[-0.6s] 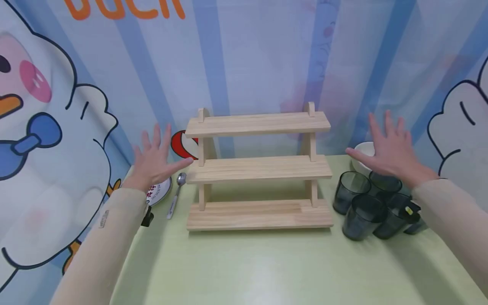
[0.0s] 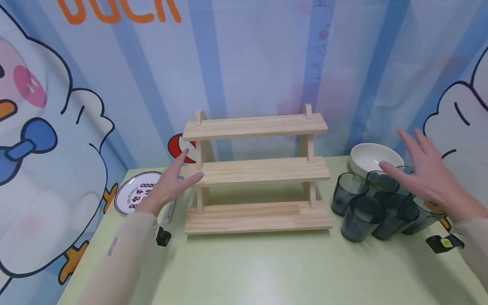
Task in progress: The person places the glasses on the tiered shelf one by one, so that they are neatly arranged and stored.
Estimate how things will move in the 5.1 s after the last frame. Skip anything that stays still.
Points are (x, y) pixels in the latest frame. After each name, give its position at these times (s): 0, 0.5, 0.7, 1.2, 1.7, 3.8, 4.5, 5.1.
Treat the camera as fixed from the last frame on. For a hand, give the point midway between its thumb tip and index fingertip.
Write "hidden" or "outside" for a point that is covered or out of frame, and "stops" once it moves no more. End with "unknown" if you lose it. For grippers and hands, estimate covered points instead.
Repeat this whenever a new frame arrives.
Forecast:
smoky blue drinking glass: (422, 217) (422, 217) (422, 217) (420, 208) (420, 209) hidden (315, 152) (267, 135)
left hand: (198, 159) (205, 167) stops
right hand: (379, 146) (411, 170) (411, 178) (415, 190) (411, 196) unknown

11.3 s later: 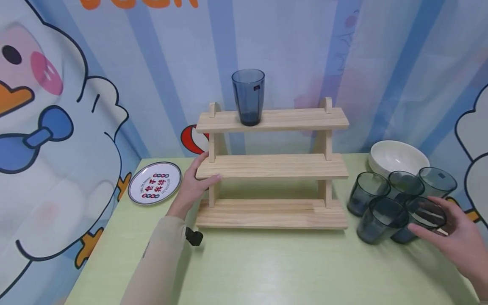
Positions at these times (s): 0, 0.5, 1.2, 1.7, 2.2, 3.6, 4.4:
smoky blue drinking glass: (419, 220) (418, 220) (419, 223) (441, 219) (445, 192) (328, 108) (296, 96)
right hand: (402, 203) (403, 204) (412, 206) (432, 199) (445, 170) (324, 97) (292, 83)

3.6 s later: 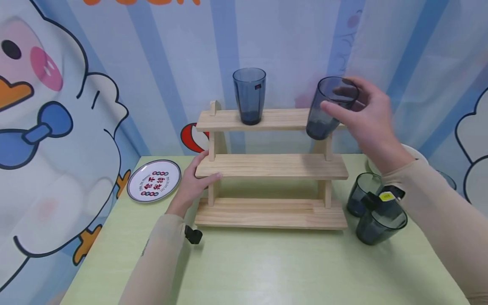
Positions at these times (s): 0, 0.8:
smoky blue drinking glass: (330, 108) (298, 96)
right hand: (325, 97) (293, 82)

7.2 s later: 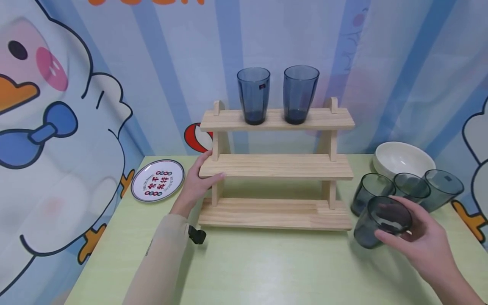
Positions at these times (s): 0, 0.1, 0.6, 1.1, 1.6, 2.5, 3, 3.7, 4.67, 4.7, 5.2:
smoky gray drinking glass: (381, 222) (379, 220) (355, 201) (320, 175) (287, 155) (258, 148) stops
right hand: (371, 206) (369, 205) (347, 186) (314, 162) (282, 143) (254, 135) (254, 134) (256, 136) (296, 158) (299, 158) (345, 164)

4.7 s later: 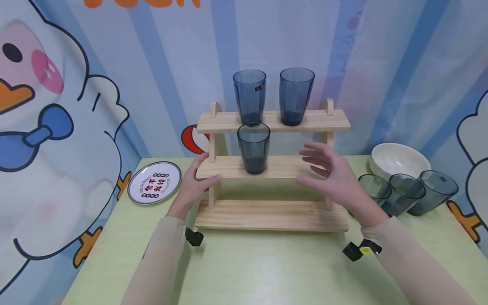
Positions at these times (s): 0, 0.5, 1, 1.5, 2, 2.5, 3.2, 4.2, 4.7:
smoky gray drinking glass: (432, 193) (432, 193) (432, 193) (432, 193) (432, 193) (432, 193) (434, 193) (449, 204) hidden
right hand: (295, 160) (341, 165) (399, 163) (445, 169) (440, 178) (426, 179) (417, 178) (441, 187) unknown

